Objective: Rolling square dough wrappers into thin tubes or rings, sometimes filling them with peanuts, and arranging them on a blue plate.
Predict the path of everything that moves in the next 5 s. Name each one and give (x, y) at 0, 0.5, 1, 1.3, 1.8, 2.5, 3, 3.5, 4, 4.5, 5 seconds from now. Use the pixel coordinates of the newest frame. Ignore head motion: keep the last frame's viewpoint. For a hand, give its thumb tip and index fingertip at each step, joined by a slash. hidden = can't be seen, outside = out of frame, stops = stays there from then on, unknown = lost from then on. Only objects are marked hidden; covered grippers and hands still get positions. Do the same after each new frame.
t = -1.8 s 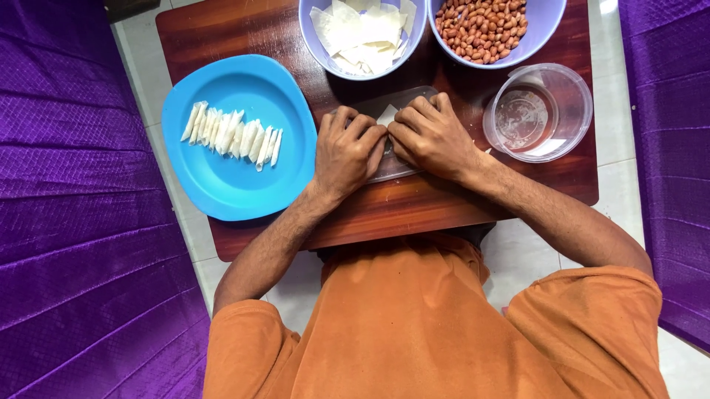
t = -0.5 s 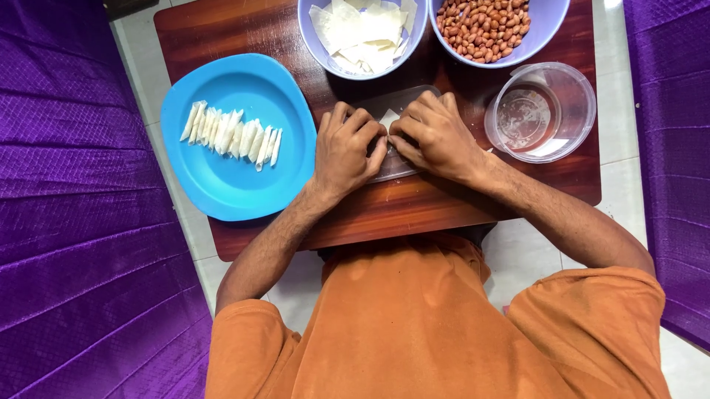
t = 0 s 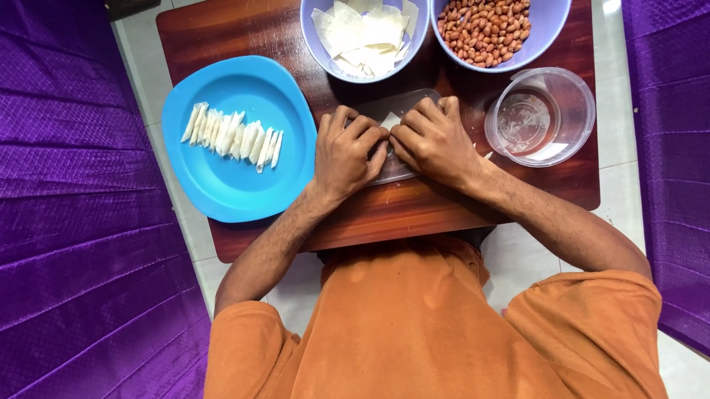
small white dough wrapper: (390, 123) (391, 123) (394, 124) (393, 123) (388, 126) hidden hidden hidden (370, 139) (368, 125) (375, 124)
left hand: (384, 137)/(384, 135) (384, 134)/(383, 134) (386, 133)/(384, 134) (386, 134)/(387, 129) (383, 132)/(382, 133) (382, 130)/(381, 127) (384, 132)/(380, 132) (390, 139)/(396, 128) (378, 141)/(364, 119) (375, 137)/(356, 115) (377, 133)/(353, 113)
right hand: (392, 131)/(401, 134) (394, 132)/(402, 134) (394, 131)/(402, 135) (396, 129)/(401, 132) (396, 130)/(397, 130) (392, 128)/(393, 126) (394, 130)/(395, 130) (397, 138)/(400, 141) (391, 143)/(385, 132) stops

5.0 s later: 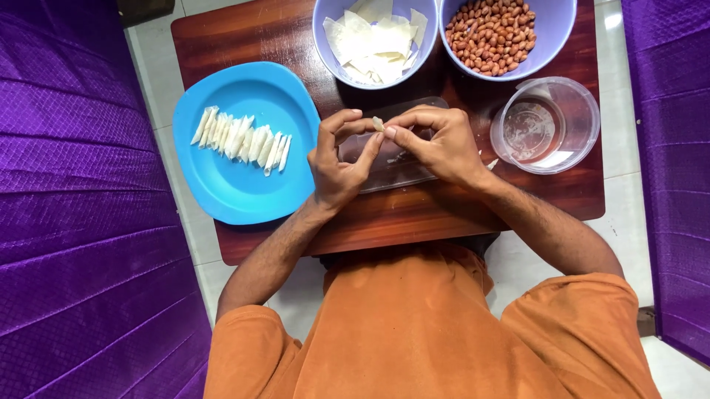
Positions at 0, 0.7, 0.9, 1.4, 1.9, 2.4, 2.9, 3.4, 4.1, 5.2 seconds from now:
small white dough wrapper: (378, 124) (379, 137) (383, 137) (391, 138) (392, 134) (380, 122) (374, 129) (378, 131) (381, 137) (383, 135)
left hand: (380, 133)/(357, 113) (381, 142)/(356, 119) (380, 145)/(356, 116) (387, 146)/(369, 116) (387, 144)/(370, 113) (379, 126)/(357, 101) (372, 132)/(354, 110) (379, 138)/(355, 126) (384, 142)/(357, 130) (387, 144)/(359, 141)
right hand: (392, 135)/(387, 130) (430, 142)/(432, 117) (483, 145)/(524, 100) (502, 159)/(522, 112) (551, 110)/(552, 111) (462, 140)/(454, 145) (402, 129)/(399, 140) (404, 147)/(392, 150) (405, 150)/(393, 150) (397, 137)/(395, 133)

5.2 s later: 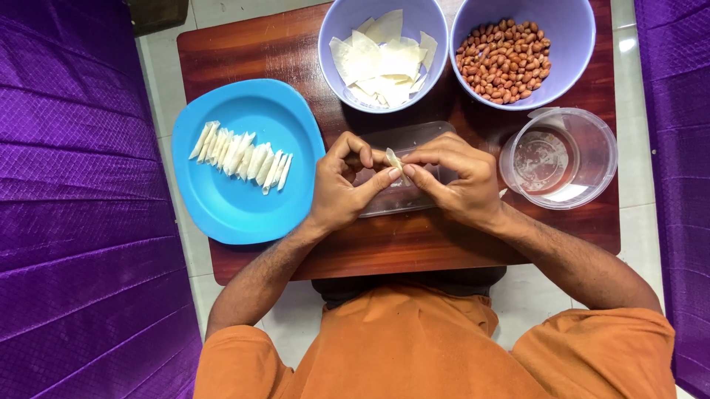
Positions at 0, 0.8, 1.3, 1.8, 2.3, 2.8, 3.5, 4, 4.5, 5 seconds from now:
small white dough wrapper: (394, 162) (400, 169) (398, 164) (400, 165) (399, 166) (397, 165) (395, 161) (382, 146) (392, 152) (393, 155)
left hand: (398, 172)/(369, 166) (400, 172)/(373, 166) (395, 167)/(366, 158) (394, 167)/(364, 158) (394, 169)/(363, 160) (393, 168)/(366, 159) (393, 161)/(364, 155) (377, 152)/(352, 145) (387, 154)/(355, 147) (389, 157)/(356, 152)
right hand: (408, 165)/(406, 160) (424, 156)/(418, 153) (425, 181)/(423, 188) (429, 184)/(423, 188) (433, 180)/(427, 183) (454, 135)/(448, 138) (583, 147)/(571, 142) (552, 155)/(553, 142) (420, 152)/(411, 165) (419, 145)/(410, 151)

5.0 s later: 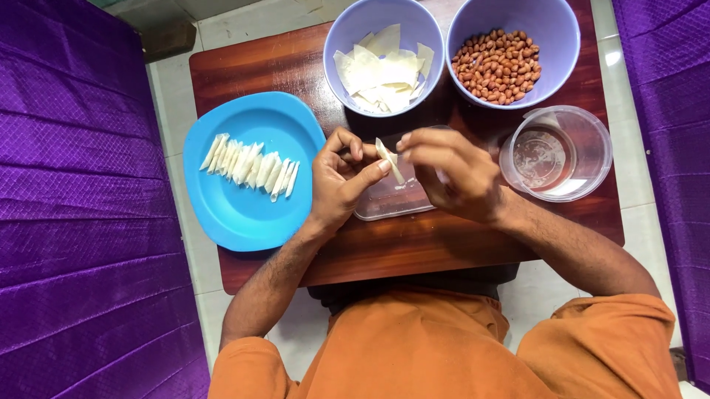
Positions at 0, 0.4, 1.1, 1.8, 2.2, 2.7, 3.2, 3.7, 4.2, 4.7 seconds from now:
small white dough wrapper: (389, 161) (389, 155) (389, 155) (391, 168) (392, 171) (395, 152) (379, 145) (391, 153) (383, 153) (385, 148)
left hand: (386, 163)/(355, 159) (392, 162)/(360, 162) (400, 165)/(368, 158) (406, 176)/(378, 158) (404, 178)/(380, 159) (387, 159)/(386, 144) (366, 141)/(378, 139) (379, 154)/(376, 137) (372, 153)/(360, 142) (375, 153)/(363, 141)
right hand: (413, 150)/(405, 155) (401, 154)/(397, 151) (399, 157)/(402, 153) (401, 162)/(401, 164) (402, 165)/(401, 167) (399, 162)/(414, 120) (401, 150)/(405, 147) (403, 151)/(403, 151) (399, 157)/(396, 162) (404, 150)/(400, 153)

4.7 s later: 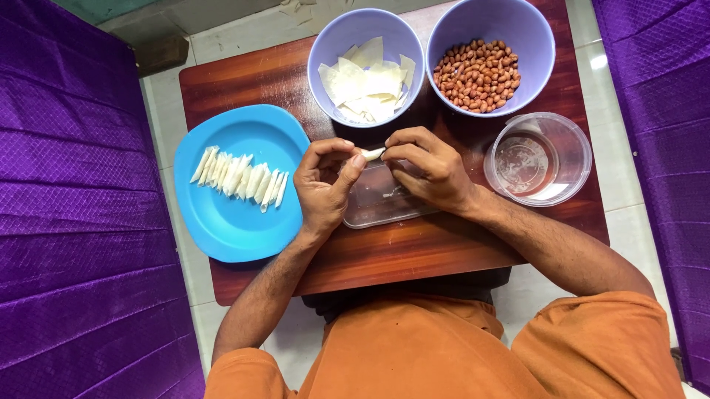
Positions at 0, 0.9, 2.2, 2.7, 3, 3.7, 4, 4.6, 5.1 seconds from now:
small white dough wrapper: (372, 154) (381, 157) (372, 169) (378, 161) (379, 161) (374, 161) (377, 163) (382, 159) (375, 159)
left hand: (362, 159)/(350, 147) (370, 162)/(366, 155) (388, 177)/(360, 134) (381, 167)/(368, 137) (372, 166)/(370, 158) (378, 171)/(352, 130) (384, 173)/(356, 133) (379, 170)/(371, 156) (381, 168)/(356, 132)
right hand: (391, 155)/(386, 158) (391, 153)/(389, 161) (384, 166)/(377, 160) (382, 173)/(395, 127) (403, 151)/(404, 160) (390, 166)/(403, 176) (383, 162)/(391, 123) (383, 164)/(396, 124) (399, 155)/(401, 149)

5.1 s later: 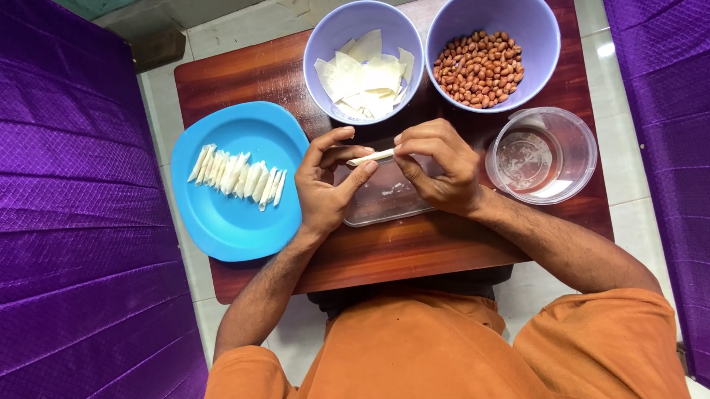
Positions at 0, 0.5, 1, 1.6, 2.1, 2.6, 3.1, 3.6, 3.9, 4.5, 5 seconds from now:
small white dough wrapper: (372, 157) (372, 163) (364, 157) (361, 165) (366, 166) (375, 165) (384, 148) (373, 164) (370, 166) (374, 166) (373, 178)
left hand: (379, 166)/(353, 130) (374, 166)/(359, 143) (375, 163)/(347, 137) (379, 168)/(347, 134) (382, 172)/(351, 135) (388, 174)/(356, 139) (379, 172)/(377, 174) (388, 177)/(367, 141) (382, 174)/(363, 148) (377, 172)/(357, 149) (382, 172)/(373, 159)
right hand: (396, 153)/(398, 147) (398, 148)/(399, 139) (411, 149)/(417, 166) (381, 163)/(383, 160) (383, 162)/(381, 158) (389, 160)/(391, 145) (396, 149)/(406, 121) (387, 161)/(391, 143) (380, 167)/(385, 153) (399, 145)/(400, 139) (379, 165)/(379, 159)

